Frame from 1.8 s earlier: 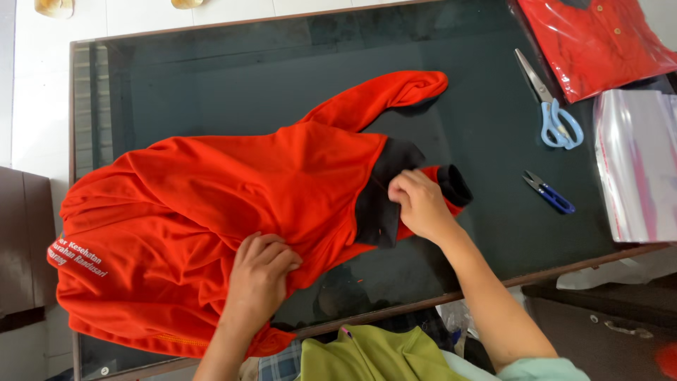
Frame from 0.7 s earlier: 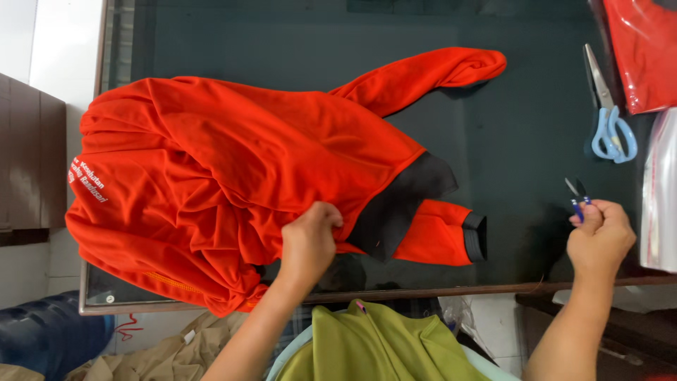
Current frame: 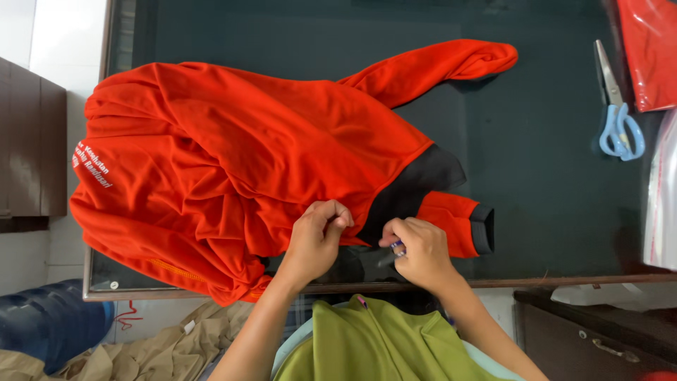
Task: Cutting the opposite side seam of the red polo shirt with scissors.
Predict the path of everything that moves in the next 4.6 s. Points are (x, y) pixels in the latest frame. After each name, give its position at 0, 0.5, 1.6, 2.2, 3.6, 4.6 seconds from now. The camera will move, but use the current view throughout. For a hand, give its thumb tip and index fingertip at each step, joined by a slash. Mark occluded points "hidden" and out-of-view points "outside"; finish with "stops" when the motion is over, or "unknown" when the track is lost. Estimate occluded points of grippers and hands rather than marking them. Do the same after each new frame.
red polo shirt with dark collar: (273, 169) (272, 173) (267, 173) (265, 173) (265, 173) (337, 211)
small dark blue thread snips: (394, 252) (419, 233) hidden hidden (538, 292) (591, 158)
left hand: (346, 219)/(351, 230) (350, 217)/(350, 239) (353, 222)/(357, 232) (289, 284)/(289, 273) (292, 220)/(284, 225) (385, 146)/(416, 165)
right hand: (389, 242)/(391, 250) (386, 241)/(388, 224) (364, 249)/(364, 215) (451, 192)/(463, 149) (547, 297)/(530, 308) (479, 141)/(500, 127)

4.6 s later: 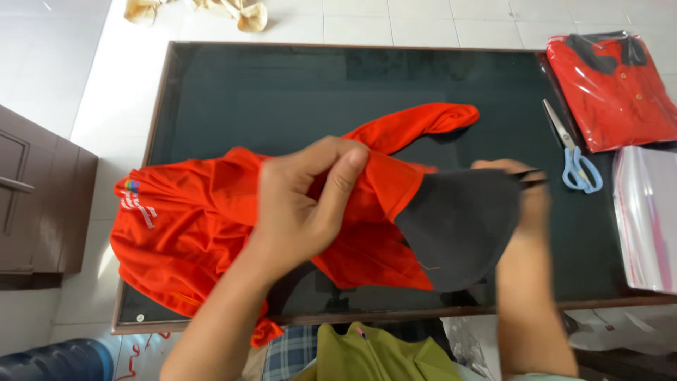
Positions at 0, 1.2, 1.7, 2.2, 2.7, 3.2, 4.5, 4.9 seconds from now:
red polo shirt with dark collar: (338, 228) (305, 219) (302, 206) (304, 207) (303, 202) stops
small dark blue thread snips: (529, 179) (383, 151) (412, 138) (433, 145) (407, 163) (399, 171) (385, 166) (383, 163)
left hand: (363, 158)/(383, 170) (375, 186)/(359, 149) (364, 170)/(354, 154) (369, 162)/(368, 161) (372, 167)/(372, 160) (367, 158)/(363, 167) (370, 167)/(368, 172) (368, 165)/(367, 171)
right hand: (446, 173)/(460, 161) (366, 159)/(376, 156) (385, 155)/(388, 151) (410, 146)/(413, 146) (397, 174)/(397, 172) (390, 179)/(392, 176) (381, 177)/(388, 171) (380, 173)/(386, 168)

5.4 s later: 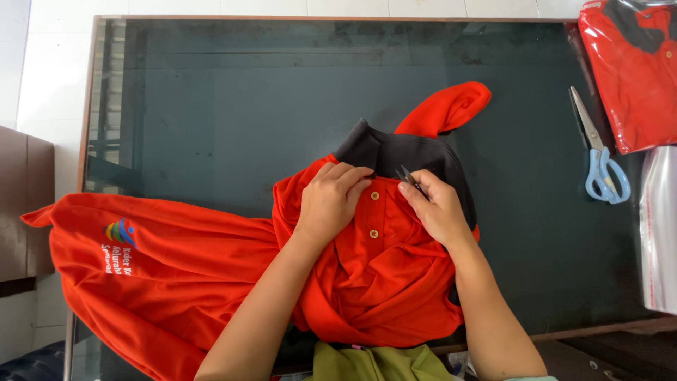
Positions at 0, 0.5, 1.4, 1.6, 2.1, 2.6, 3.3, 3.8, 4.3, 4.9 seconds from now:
red polo shirt with dark collar: (282, 243) (292, 244) (290, 246) (282, 241) (296, 258) (296, 258) (293, 256) (289, 256) stops
small dark blue thread snips: (413, 182) (412, 188) (394, 194) (400, 187) (414, 169) (406, 198) (417, 219) (425, 225) (401, 209) (390, 211)
left hand: (366, 184)/(368, 181) (374, 189)/(372, 194) (374, 186)/(371, 192) (359, 170)/(362, 175) (300, 151)/(300, 152) unknown
right hand: (403, 197)/(401, 200) (396, 196)/(401, 192) (387, 202)/(392, 200) (411, 184)/(409, 182) (415, 178)/(409, 180) (388, 198)/(387, 186) (396, 237)/(397, 230) (401, 252)/(406, 245) (390, 217)/(389, 212) (388, 225)/(405, 229)

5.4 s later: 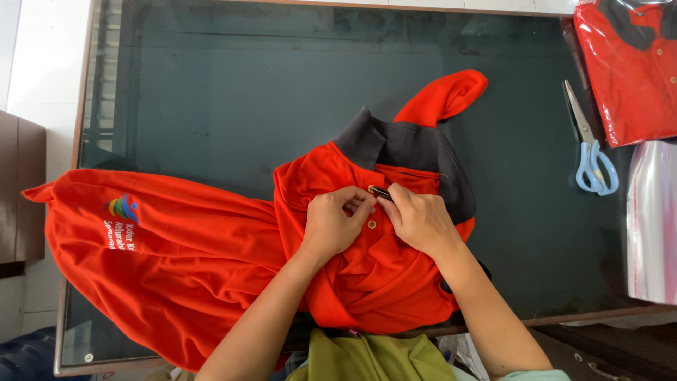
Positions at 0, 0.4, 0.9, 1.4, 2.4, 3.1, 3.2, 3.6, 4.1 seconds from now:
red polo shirt with dark collar: (282, 238) (284, 238) (284, 237) (284, 239) (287, 250) (281, 251) (279, 252) (279, 254) (286, 270)
small dark blue thread snips: (383, 194) (386, 197) (385, 197) (382, 192) (407, 239) (382, 248) (381, 247) (379, 244) (427, 226)
left hand: (370, 210)/(374, 208) (369, 210)/(374, 209) (372, 212)/(375, 213) (374, 217)/(377, 217) (372, 240)/(364, 244) (364, 243)/(358, 247) (364, 245)/(357, 249) (363, 248)/(358, 250) (252, 272)/(247, 268)
right hand: (382, 206)/(397, 214) (385, 207)/(399, 216) (383, 208)/(398, 216) (382, 204)/(398, 214) (394, 246)/(405, 249) (383, 263)/(387, 256) (382, 261)/(386, 257) (381, 257)/(385, 257) (418, 238)/(411, 242)

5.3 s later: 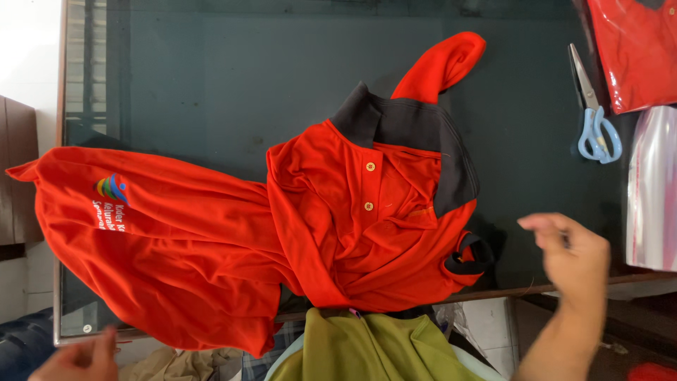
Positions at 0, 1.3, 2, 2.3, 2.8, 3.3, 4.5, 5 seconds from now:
red polo shirt with dark collar: (277, 222) (277, 222) (306, 209) (314, 191) (320, 183) (304, 203) (298, 206) (294, 204)
small dark blue thread snips: (565, 240) (543, 303) (403, 208) (484, 178) (412, 235) (428, 221) (428, 223) (424, 213)
left hand: (113, 332)/(109, 353) (363, 222)/(368, 195) (384, 161)/(379, 157) (359, 141)/(395, 124) (288, 205)/(279, 183) (284, 226)/(283, 213) (366, 216)/(368, 208) (346, 208)/(351, 219)
right hand: (540, 224)/(528, 228) (516, 350)/(518, 340) (365, 241)/(382, 221) (458, 145)/(458, 157) (401, 213)/(395, 210) (402, 214)/(404, 202) (402, 217)/(404, 212) (395, 210)/(396, 212)

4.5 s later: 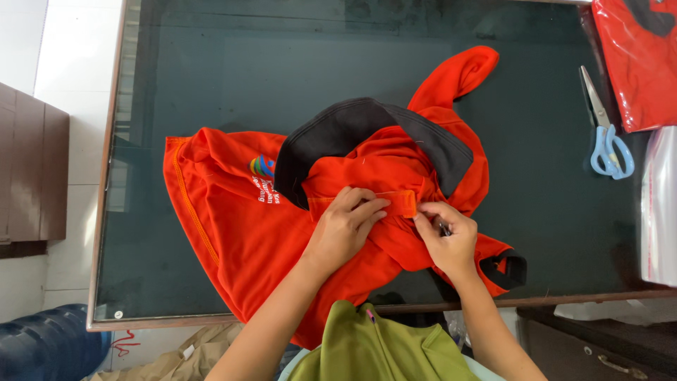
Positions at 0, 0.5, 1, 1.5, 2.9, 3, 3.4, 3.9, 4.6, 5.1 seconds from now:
small dark blue thread snips: (443, 226) (439, 216) (452, 204) (416, 220) (437, 202) (437, 207) (394, 207) (388, 209) (371, 220) (374, 220)
left hand: (386, 216)/(388, 209) (367, 208)/(371, 219) (365, 207)/(369, 219) (373, 212)/(379, 217) (343, 206)/(351, 210) (345, 212)/(348, 210) (359, 218)/(360, 223) (367, 223)/(357, 212) (352, 219)/(352, 222) (350, 221)/(352, 222)
right hand: (418, 221)/(420, 215) (412, 213)/(413, 215) (438, 214)/(426, 208) (408, 229)/(424, 232) (426, 209)/(437, 229) (428, 214)/(433, 231) (383, 217)/(397, 230) (380, 222)/(396, 230) (371, 234)/(387, 233) (374, 233)/(389, 234)

